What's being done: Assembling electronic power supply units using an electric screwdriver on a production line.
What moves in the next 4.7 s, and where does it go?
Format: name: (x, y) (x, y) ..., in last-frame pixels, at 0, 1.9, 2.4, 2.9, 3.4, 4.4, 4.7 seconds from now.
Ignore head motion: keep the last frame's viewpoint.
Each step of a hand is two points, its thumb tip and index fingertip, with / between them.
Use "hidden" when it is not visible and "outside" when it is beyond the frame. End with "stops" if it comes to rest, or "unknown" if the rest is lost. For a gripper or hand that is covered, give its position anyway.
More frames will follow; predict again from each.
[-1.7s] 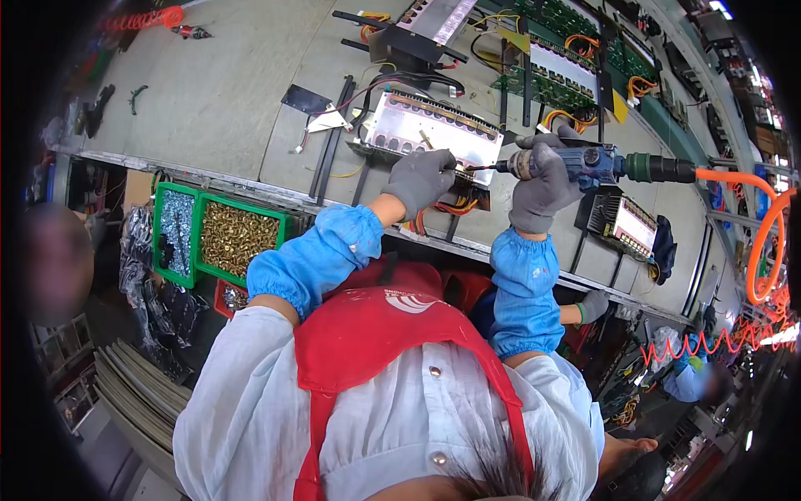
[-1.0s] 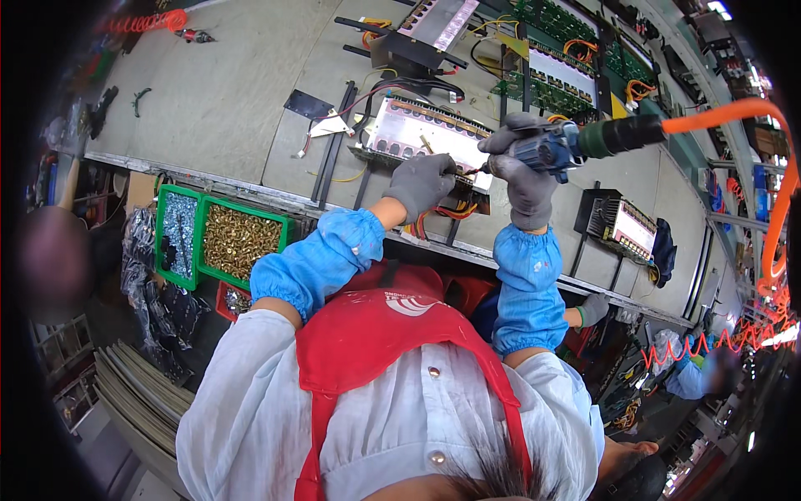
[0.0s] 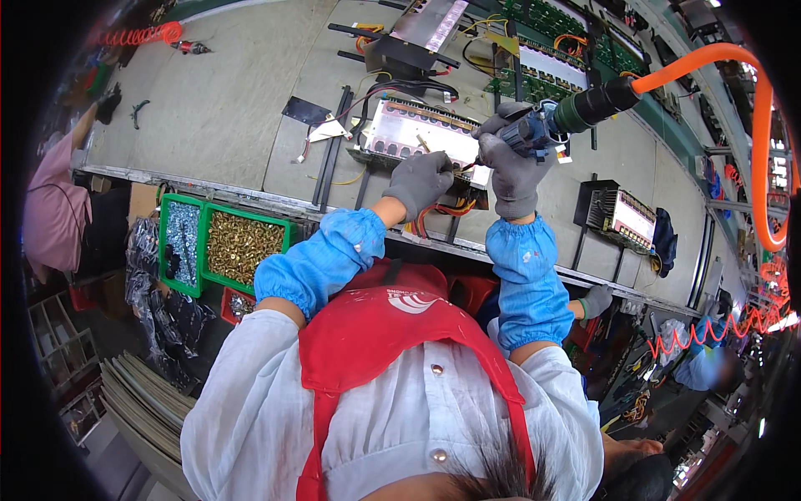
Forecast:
blue electric screwdriver: (544, 127) (466, 154) (425, 141) (458, 145) (421, 182) (421, 151) (475, 182)
small red tray of screws: (238, 307) (238, 307) (244, 313) (251, 304) (250, 319) (256, 323) (256, 326)
handful of brass screws: hidden (287, 208) (248, 319) hidden hidden hidden hidden
left hand: (449, 175)/(446, 171) (286, 195)/(292, 184) (217, 315)/(234, 304) (245, 294)/(228, 306) (233, 303)/(221, 309) (248, 328)/(243, 320) (243, 335)/(241, 318)
right hand: (485, 137)/(500, 107) (442, 175)/(440, 180) (412, 165)/(409, 179) (434, 168)/(432, 175) (402, 218)/(406, 203) (408, 182)/(405, 187) (444, 207)/(446, 186)

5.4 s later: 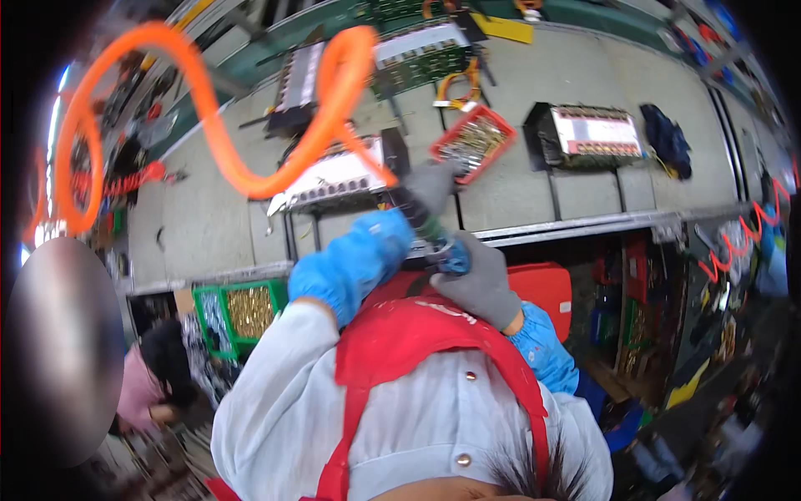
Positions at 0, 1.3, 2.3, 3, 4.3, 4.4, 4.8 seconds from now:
blue electric screwdriver: (443, 247) (384, 57) (397, 64) (391, 61) (386, 64) (386, 62) (379, 57)
small red tray of screws: (473, 144) (422, 140) stops
left hand: (454, 179)/(452, 178) (377, 147)/(381, 137) stops
right hand: (435, 275)/(442, 243) (346, 81)/(365, 57) (358, 87)/(379, 63) (355, 83)/(373, 63) (351, 92)/(364, 72) (351, 90)/(365, 69) (346, 86)/(357, 62)

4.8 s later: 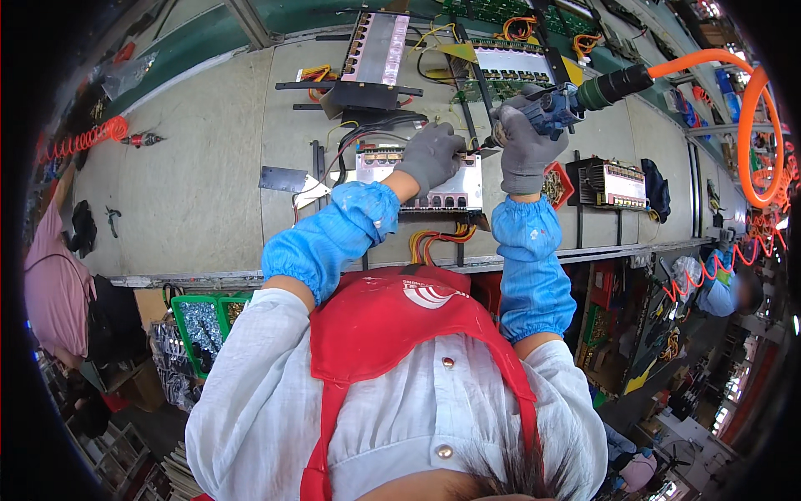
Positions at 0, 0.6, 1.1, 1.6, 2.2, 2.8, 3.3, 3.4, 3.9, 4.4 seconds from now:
blue electric screwdriver: (563, 105) (545, 108) (536, 95) (537, 101) (527, 90) (539, 95) (592, 117) (594, 118) (540, 110) (539, 108)
left hand: (454, 158)/(461, 152) (455, 159)/(461, 152) (468, 148)/(471, 132) (488, 153)/(488, 124) (458, 146)/(464, 123) (459, 165)/(458, 151) (457, 160)/(452, 152) (438, 150)/(440, 150) (428, 165)/(425, 155) (437, 164)/(437, 153)
right hand: (510, 110)/(524, 88) (489, 122)/(501, 92) (484, 117)/(491, 88) (497, 129)/(491, 90) (479, 108)/(489, 87) (486, 107)/(502, 90) (530, 117)/(544, 90) (535, 116)/(552, 90) (479, 115)/(499, 92) (481, 116)/(497, 90)

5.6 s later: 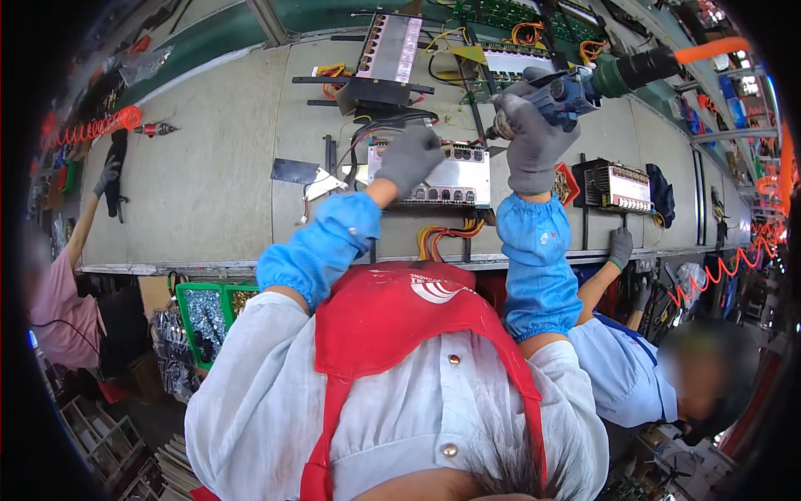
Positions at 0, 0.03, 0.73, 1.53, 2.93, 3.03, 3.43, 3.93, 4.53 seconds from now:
blue electric screwdriver: (576, 93) (576, 93) (519, 86) (498, 73) (485, 73) (488, 72) (444, 75) (456, 64) (498, 68)
left hand: (439, 152)/(433, 150) (434, 150)/(429, 151) (423, 152)/(419, 144) (427, 153)/(428, 143) (401, 149)/(399, 139) (401, 146)/(398, 140) (400, 149)/(403, 141) (404, 153)/(405, 143) (358, 141)/(369, 135)
right hand: (506, 100)/(521, 76) (510, 101)/(524, 77) (466, 97)/(482, 74) (448, 89)/(461, 67) (427, 91)/(442, 66) (431, 90)/(445, 67) (403, 108)/(401, 79) (407, 92)/(418, 65) (436, 88)/(452, 60)

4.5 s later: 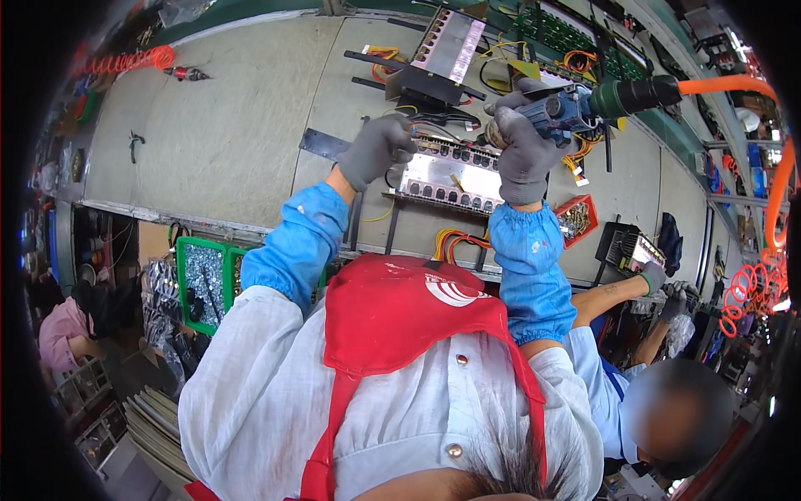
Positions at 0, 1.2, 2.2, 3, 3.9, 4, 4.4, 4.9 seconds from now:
blue electric screwdriver: (569, 109) (487, 69) (508, 77) (555, 181) (559, 214) (551, 210) (527, 223) (516, 245)
small brass standoff: (457, 183) (457, 183) (457, 183) (457, 183) (457, 183) (457, 183) (489, 181) hidden
left hand: (403, 136)/(415, 132) (421, 153)/(420, 145) (423, 152)/(422, 143) (513, 173)/(522, 167) (469, 165)/(473, 159) (446, 178)/(454, 168) (475, 181)/(474, 175) (569, 205)/(566, 195)
right hand: (505, 111)/(526, 86) (437, 101)/(438, 71) (449, 91)/(462, 71) (521, 211)/(524, 198) (528, 236)/(531, 223) (520, 231)/(523, 220) (499, 247)/(506, 235) (494, 268)/(502, 255)

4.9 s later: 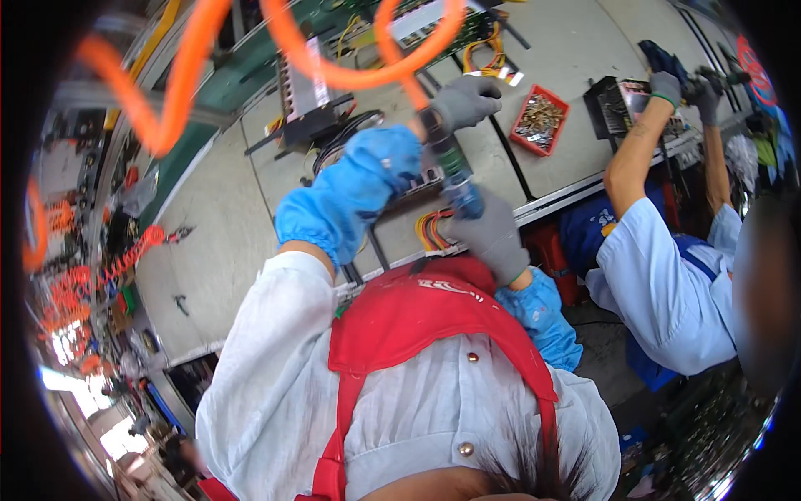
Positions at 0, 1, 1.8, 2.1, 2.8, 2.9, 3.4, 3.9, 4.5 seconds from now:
blue electric screwdriver: (459, 188) (502, 142) (450, 85) (438, 96) (482, 163) (483, 174) (466, 113) (507, 69) (435, 88)
power supply unit with silver heatsink and green circuit board: (407, 169) (407, 169) (407, 169) (395, 175) (403, 168) (406, 166) (391, 155) (380, 176) (384, 182)
left hand: (499, 107)/(495, 100) (315, 162)/(317, 159) (338, 150)/(337, 146) (317, 153)/(321, 145) (357, 233)/(355, 220) (359, 232)/(356, 221) (344, 209)/(341, 204) (321, 198)/(329, 195) (361, 253)/(358, 235)
right hand: (450, 225)/(456, 206) (482, 172)/(488, 158) (450, 111)/(456, 109) (439, 122)/(444, 121) (482, 202)/(479, 182) (482, 209)/(480, 189) (468, 157)/(472, 151) (505, 117)/(499, 104) (430, 125)/(422, 106)

